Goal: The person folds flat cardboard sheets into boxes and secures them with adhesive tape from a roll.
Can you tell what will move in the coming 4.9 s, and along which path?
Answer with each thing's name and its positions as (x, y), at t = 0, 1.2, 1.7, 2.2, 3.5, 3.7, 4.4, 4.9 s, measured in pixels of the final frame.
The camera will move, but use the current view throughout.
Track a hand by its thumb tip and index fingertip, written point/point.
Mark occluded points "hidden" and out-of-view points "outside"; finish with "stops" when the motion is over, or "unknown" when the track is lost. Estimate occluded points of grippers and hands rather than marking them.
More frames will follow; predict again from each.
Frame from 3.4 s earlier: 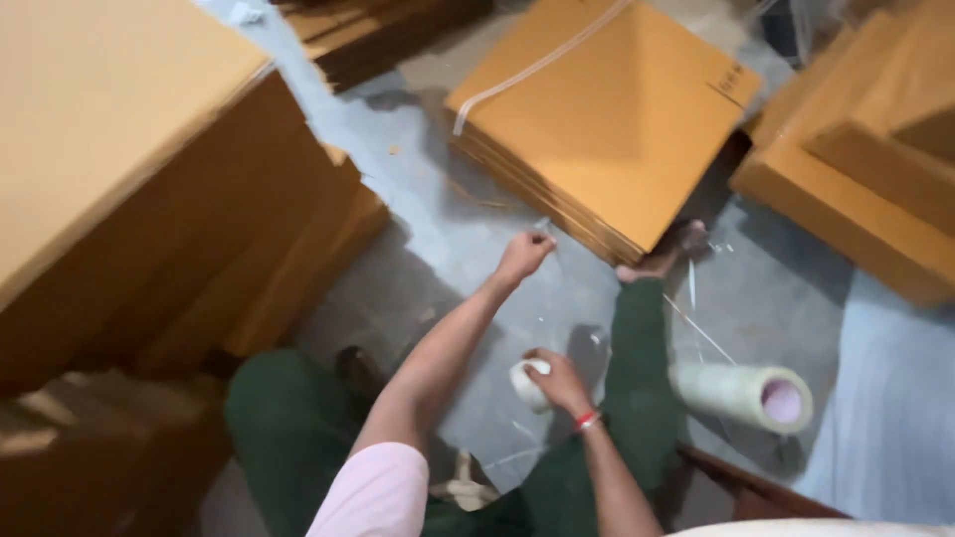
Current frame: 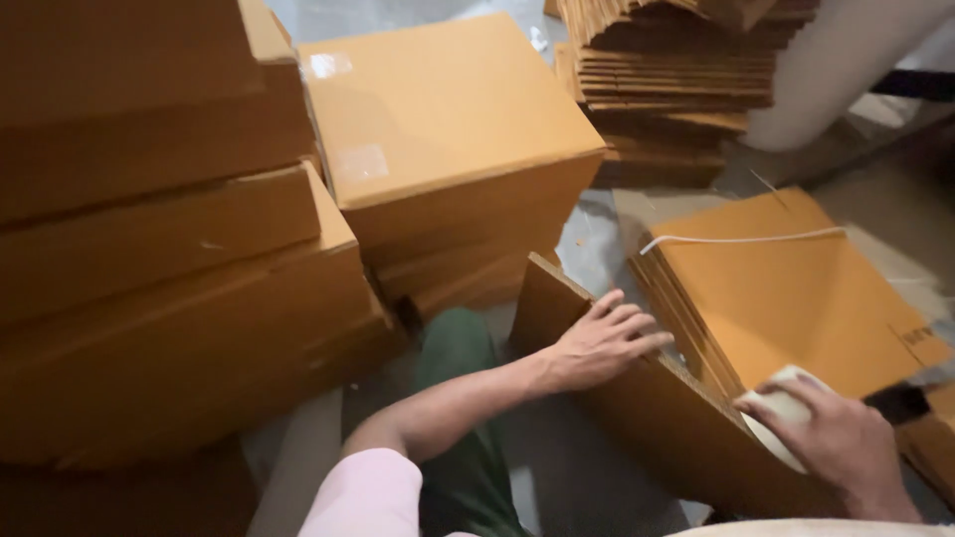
clear adhesive tape roll: (785, 415) (851, 438) (864, 436) (875, 434) (833, 416) (837, 419) (826, 428) (793, 384)
brown cardboard box: (657, 403) (657, 401) (675, 397) (669, 389) (642, 375) (644, 372) (637, 388) (629, 385)
left hand: (640, 361)/(666, 339) (608, 350)/(607, 346) (542, 335)/(539, 327) (533, 347)/(529, 338) (809, 516)/(818, 480) (798, 523)/(788, 496) (694, 449)/(647, 429) (557, 366)/(545, 339)
right hand: (750, 412)/(770, 393) (802, 468)/(793, 452) unknown

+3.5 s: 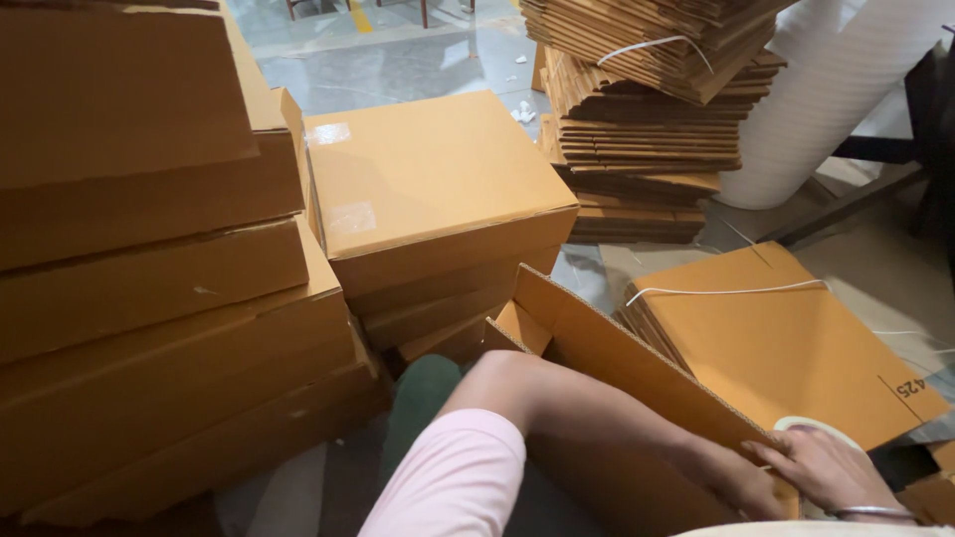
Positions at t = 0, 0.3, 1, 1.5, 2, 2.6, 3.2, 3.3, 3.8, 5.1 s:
clear adhesive tape roll: (816, 439) (820, 441) (809, 450) (772, 407) (780, 421) (776, 424) (759, 526) (725, 520) (730, 488) (747, 469)
brown cardboard box: (634, 410) (637, 409) (631, 423) (620, 420) (617, 433) (631, 429) (620, 431) (619, 426) (628, 419) (593, 423)
left hand: outside/(812, 507) outside/(792, 531) (686, 479)/(640, 462) (544, 398)/(533, 373) (582, 428)/(561, 396) (592, 409)/(575, 380) (583, 410)/(618, 398) (579, 409)/(609, 400) (586, 456)/(604, 388) (574, 453)/(580, 408)
right hand: (753, 450)/(766, 452) (770, 463)/(752, 443) (749, 498)/(732, 433) (703, 423)/(726, 408) (722, 452)/(732, 430) (717, 437)/(735, 425) outside/(713, 519) (683, 531)/(680, 511) (706, 495)/(703, 480) (685, 471)/(695, 451)

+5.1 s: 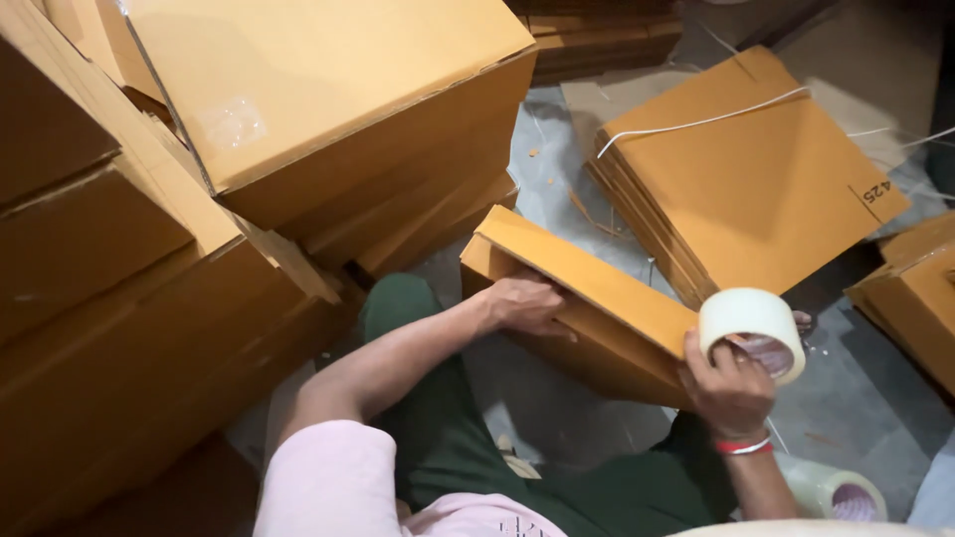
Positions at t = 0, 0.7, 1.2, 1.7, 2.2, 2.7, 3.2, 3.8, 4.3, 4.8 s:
clear adhesive tape roll: (751, 336) (694, 283) (543, 220) (779, 350) (783, 358) (763, 345) (745, 321) (714, 446) (704, 430) (682, 416)
brown cardboard box: (589, 310) (598, 303) (628, 313) (614, 309) (597, 310) (586, 320) stops
left hand: (570, 339)/(573, 291) (603, 354)/(636, 273) (606, 347)/(639, 287) (621, 358)/(661, 289) (712, 384)/(731, 293) (752, 281)/(757, 285) (762, 293)/(754, 285) (706, 259)/(690, 261) (692, 290)/(671, 261) (690, 299)/(665, 297)
right hand: (685, 344)/(697, 324) (727, 293)/(725, 273) (569, 192)/(555, 189) (812, 341)/(800, 325) (835, 365)/(813, 354) (816, 338)/(794, 323) (744, 333)/(829, 286) (712, 455)/(741, 414) (709, 436)/(740, 400) (702, 424)/(730, 394)

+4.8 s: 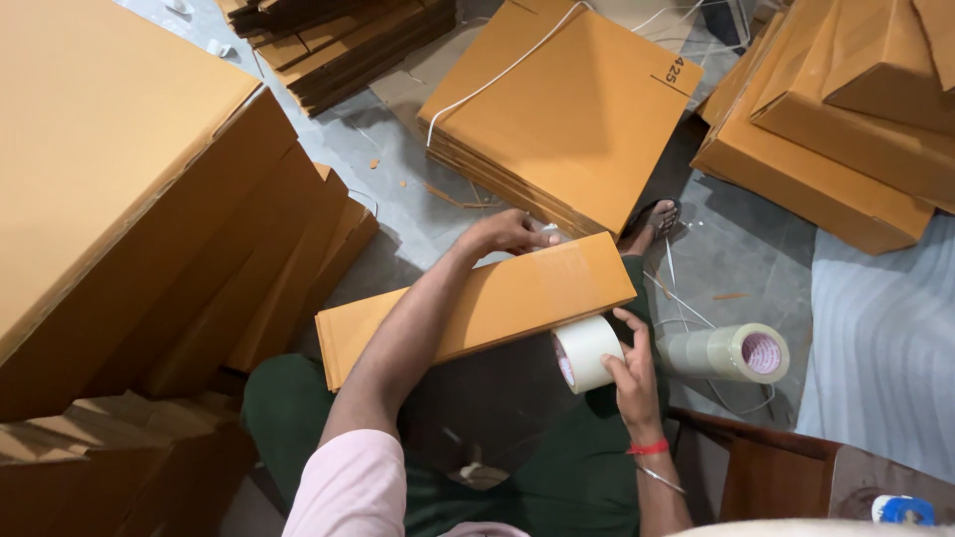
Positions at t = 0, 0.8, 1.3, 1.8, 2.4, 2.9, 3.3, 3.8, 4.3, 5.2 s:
clear adhesive tape roll: (588, 354) (597, 348) hidden hidden (569, 330) (591, 351) (585, 347) (554, 301) (568, 305) (532, 342)
brown cardboard box: (476, 307) (497, 305) (492, 283) (494, 283) (479, 275) (479, 275) (479, 275) (472, 277) (474, 284) (521, 241)
left hand: (556, 241)/(540, 247) (590, 238)/(596, 244) (595, 236)/(599, 224) (610, 245)/(614, 230) (598, 313)/(599, 296) (603, 310)/(599, 307) (597, 285)/(613, 272) (583, 216)/(561, 208) (579, 218)/(560, 224) (467, 314)/(437, 243)
right hand: (605, 352)/(618, 312) (609, 333)/(626, 319) unknown

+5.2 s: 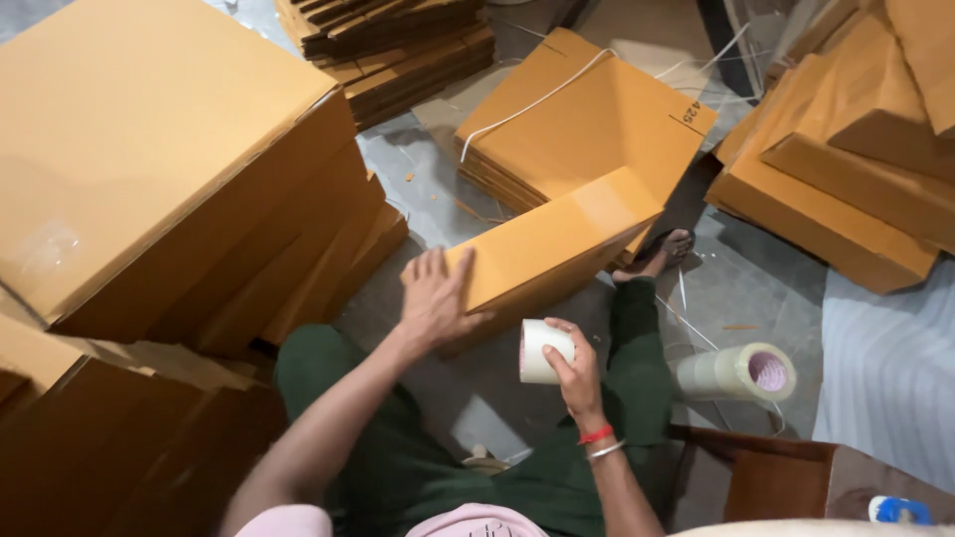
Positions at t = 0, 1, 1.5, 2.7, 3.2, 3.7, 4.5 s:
clear adhesive tape roll: (548, 352) (514, 329) (515, 329) (516, 326) (511, 347) (522, 359) (526, 341)
brown cardboard box: (545, 254) (534, 242) (534, 242) (551, 230) (546, 240) stops
left hand: (487, 318)/(464, 248) (462, 222)/(442, 217) (466, 233)/(442, 225) (521, 263)/(496, 219) (542, 324)/(535, 312) (533, 320)/(530, 317) (504, 235)/(493, 223)
right hand: (549, 344)/(549, 322) (513, 330)/(524, 282) (518, 324)/(528, 284) (518, 312)/(536, 295) (533, 325)/(542, 297) (533, 336)/(530, 337) (540, 339)/(548, 317)

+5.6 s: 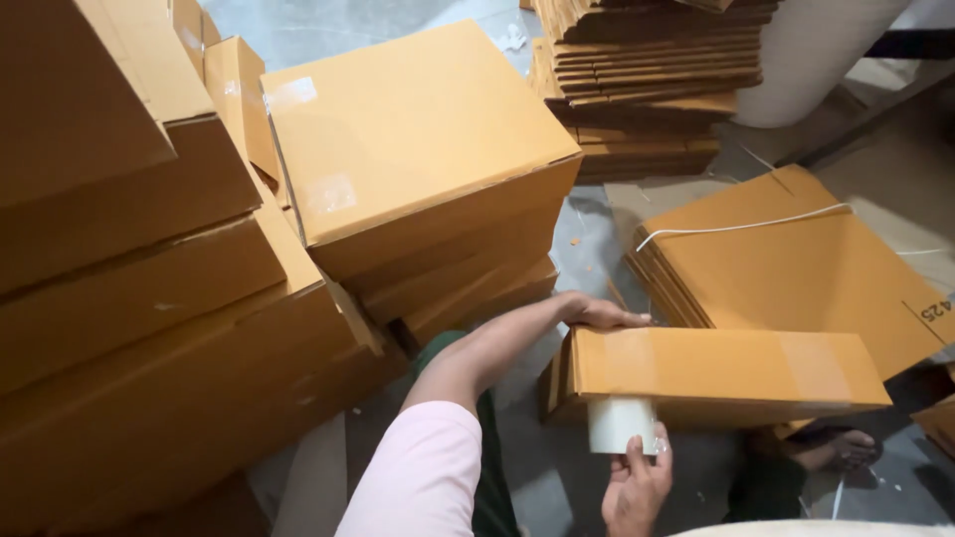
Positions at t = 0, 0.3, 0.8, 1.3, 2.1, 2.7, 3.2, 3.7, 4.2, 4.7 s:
clear adhesive tape roll: (622, 425) (610, 420) (613, 457) (586, 444) (583, 445) (583, 445) (582, 446) (618, 439) (601, 486) hidden
brown cardboard box: (716, 376) (713, 366) (694, 366) (680, 307) (424, 71) (428, 54) (402, 54) (404, 84) hidden hidden
left hand: (651, 317)/(649, 344) (582, 311)/(619, 324) (634, 328)/(619, 308) (597, 353)/(609, 276) (411, 157)/(366, 99) (393, 144)/(342, 116) (359, 134)/(320, 118) (563, 246)/(555, 227) (731, 383)/(729, 386) (727, 343)/(704, 344)
right hand: (638, 437)/(657, 418) (630, 435)/(640, 419) (625, 447)/(636, 432) (591, 440)/(605, 426) (586, 438)/(597, 419) (587, 440)/(600, 421) (585, 443)/(599, 421) (621, 442)/(625, 426) (601, 464)/(605, 459) (597, 483)/(601, 471)

